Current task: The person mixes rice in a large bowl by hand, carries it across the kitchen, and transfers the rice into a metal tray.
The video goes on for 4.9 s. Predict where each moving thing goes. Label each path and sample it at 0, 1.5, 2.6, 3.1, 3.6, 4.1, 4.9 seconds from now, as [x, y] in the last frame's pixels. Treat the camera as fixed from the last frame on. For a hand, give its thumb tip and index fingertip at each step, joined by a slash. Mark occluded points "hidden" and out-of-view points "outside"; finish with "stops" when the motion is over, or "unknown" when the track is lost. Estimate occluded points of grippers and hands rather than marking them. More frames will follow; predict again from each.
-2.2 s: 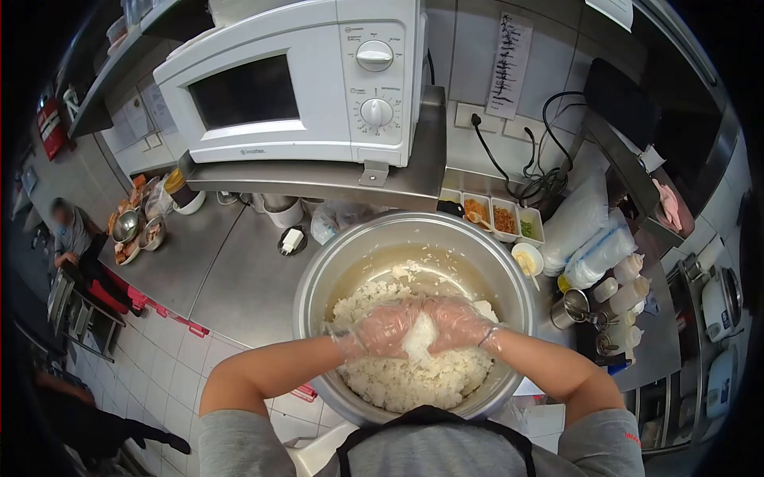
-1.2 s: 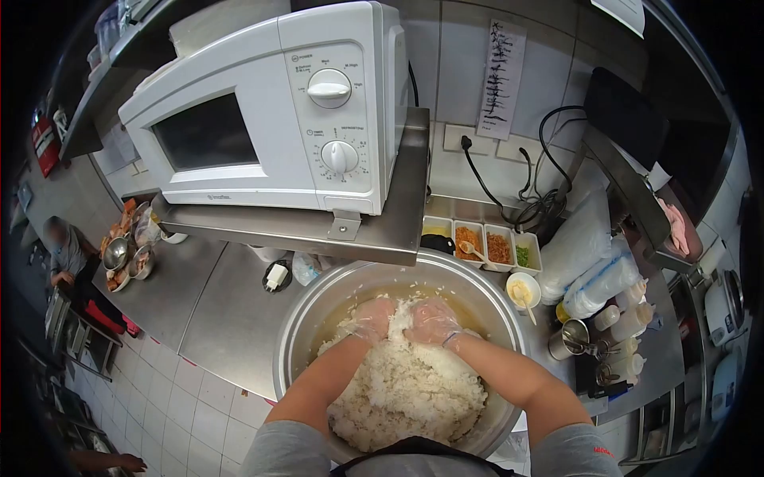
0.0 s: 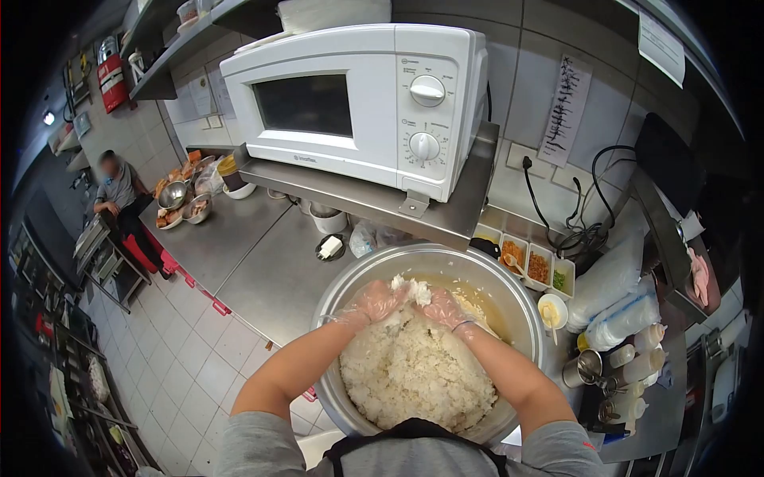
cooked white rice: [415, 364] [414, 363] [418, 377] [422, 376] [412, 382] [422, 368] [410, 374]
left hand: [407, 286]/[390, 294] [390, 289]/[392, 277] [435, 365]/[441, 351] [442, 335]/[445, 324] [431, 315]/[423, 307] [402, 340]/[410, 309] [394, 302]/[396, 281]
right hand: [411, 304]/[415, 293] [372, 380]/[371, 350] [440, 420]/[461, 363] [445, 361]/[456, 335] [430, 349]/[438, 325] [445, 299]/[457, 305] [395, 370]/[381, 348]

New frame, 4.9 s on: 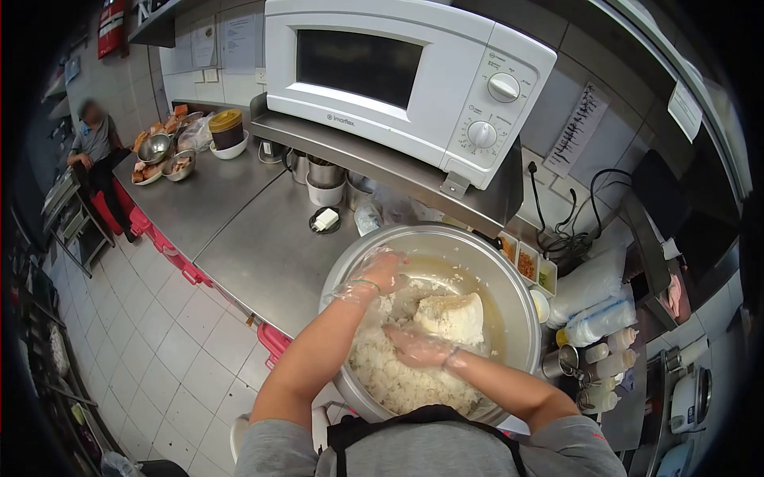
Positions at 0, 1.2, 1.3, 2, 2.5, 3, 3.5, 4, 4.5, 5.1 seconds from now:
left hand: [403, 281]/[404, 261] [448, 301]/[436, 294] [449, 301]/[445, 303] [411, 308]/[416, 269] [396, 262]/[392, 244] [391, 258]/[391, 253] stops
right hand: [404, 351]/[387, 328] [452, 326]/[452, 307] [453, 316]/[453, 304] [444, 333]/[423, 293] [396, 320]/[384, 299] [409, 344]/[398, 325] [376, 279]/[375, 275] [402, 395]/[378, 360] [405, 349]/[392, 325] [349, 333]/[340, 312]

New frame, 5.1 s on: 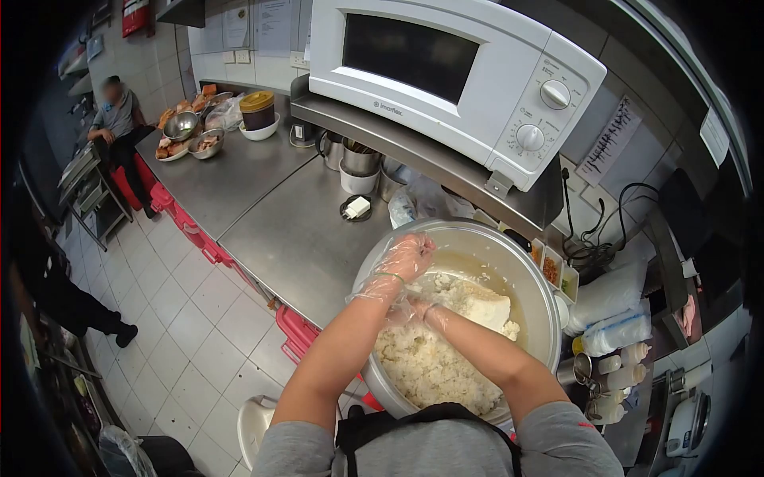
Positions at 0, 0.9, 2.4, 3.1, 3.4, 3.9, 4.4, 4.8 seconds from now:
cooked white rice: [438, 352] [443, 349] [449, 350] [448, 348] [440, 351] [448, 347] [454, 346] [446, 349]
left hand: [430, 253]/[430, 248] [428, 259]/[431, 256] [466, 309]/[471, 290] [459, 292]/[449, 283] [441, 316]/[436, 298] [489, 328]/[463, 275] [486, 298]/[475, 280] [455, 292]/[448, 276]
right hand: [379, 324]/[370, 302] [425, 332]/[417, 311] [487, 286]/[492, 296] [481, 320]/[490, 284] [475, 307]/[484, 290] [470, 289]/[467, 293] [482, 280]/[465, 289] [471, 290]/[465, 288]

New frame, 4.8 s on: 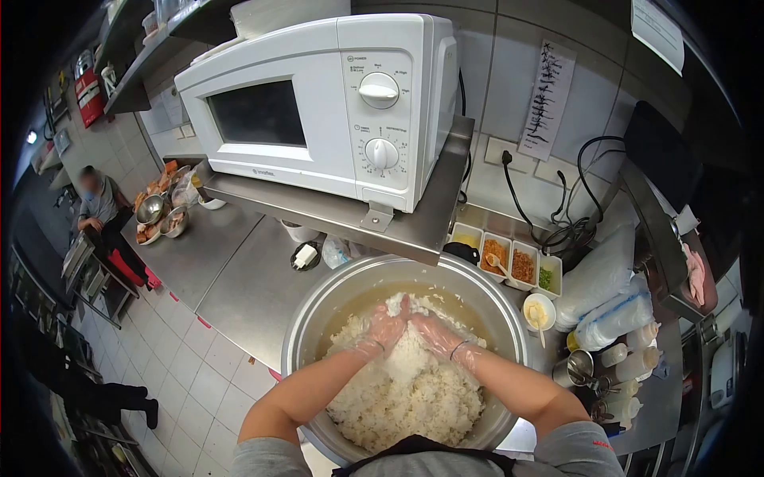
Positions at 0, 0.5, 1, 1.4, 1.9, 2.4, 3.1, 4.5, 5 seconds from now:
cooked white rice: [405, 382] [406, 376] [402, 377] [402, 376] [399, 380] [391, 398] [398, 390] [394, 399] [397, 377]
left hand: [407, 321]/[398, 306] [394, 335]/[388, 289] [409, 333]/[404, 282] [410, 314]/[402, 283] [396, 307]/[385, 292] [367, 363]/[364, 323] [397, 351]/[378, 328] [391, 374]/[384, 345] [347, 351]/[343, 319]
right hand: [412, 320]/[412, 317] [416, 307]/[428, 297] [399, 322]/[414, 293] [409, 293]/[405, 299] [408, 314]/[405, 302] [377, 396]/[373, 350] [423, 362]/[448, 340] [415, 370]/[416, 333] [466, 373]/[461, 360]

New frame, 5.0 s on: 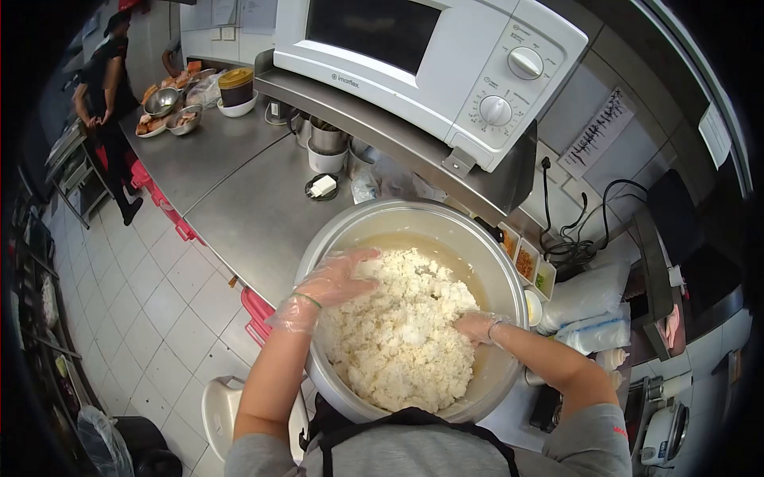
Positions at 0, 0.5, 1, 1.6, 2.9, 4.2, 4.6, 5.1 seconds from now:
left hand: [374, 290]/[374, 255] [366, 274]/[364, 257] [367, 277]/[365, 264] [380, 282]/[371, 264] [415, 246]/[409, 246] [424, 263]/[421, 256] [386, 263]/[380, 241] [420, 299]/[408, 263]
right hand: [458, 344]/[453, 332] [438, 326]/[446, 331] [476, 315]/[443, 312] [374, 334]/[379, 275] [407, 281]/[422, 244] [424, 265]/[423, 256] [423, 292]/[449, 253] [393, 303]/[401, 259]

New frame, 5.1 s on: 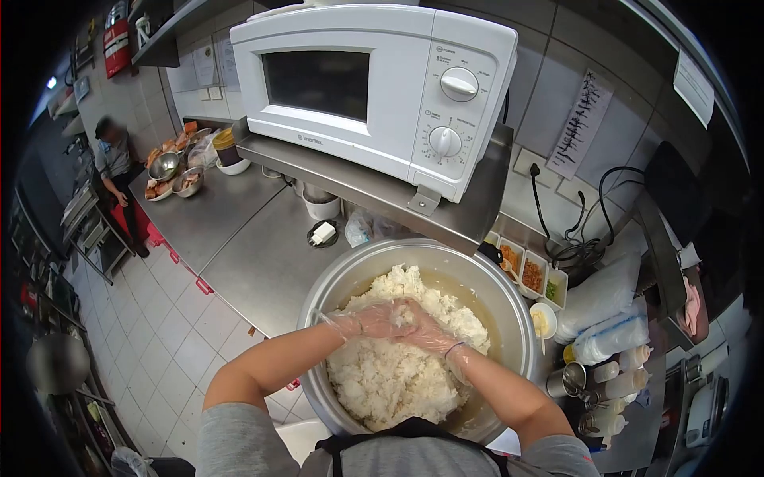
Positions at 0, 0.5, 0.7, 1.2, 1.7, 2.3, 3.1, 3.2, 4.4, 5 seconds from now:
left hand: [416, 333]/[405, 299] [414, 284]/[397, 286] [416, 289]/[400, 281] [415, 302]/[418, 280] [435, 292]/[422, 297] [412, 272]/[415, 264] [416, 295]/[396, 311] [413, 281]/[398, 298] [406, 295]/[387, 302] [426, 309]/[417, 292]
right hand: [393, 339]/[396, 296] [413, 291]/[417, 278] [429, 276]/[431, 268] [412, 340]/[440, 293] [418, 323]/[418, 289] [428, 308]/[432, 287] [414, 329]/[415, 297] [414, 320]/[415, 290] [442, 339]/[457, 346] [413, 321]/[416, 308]

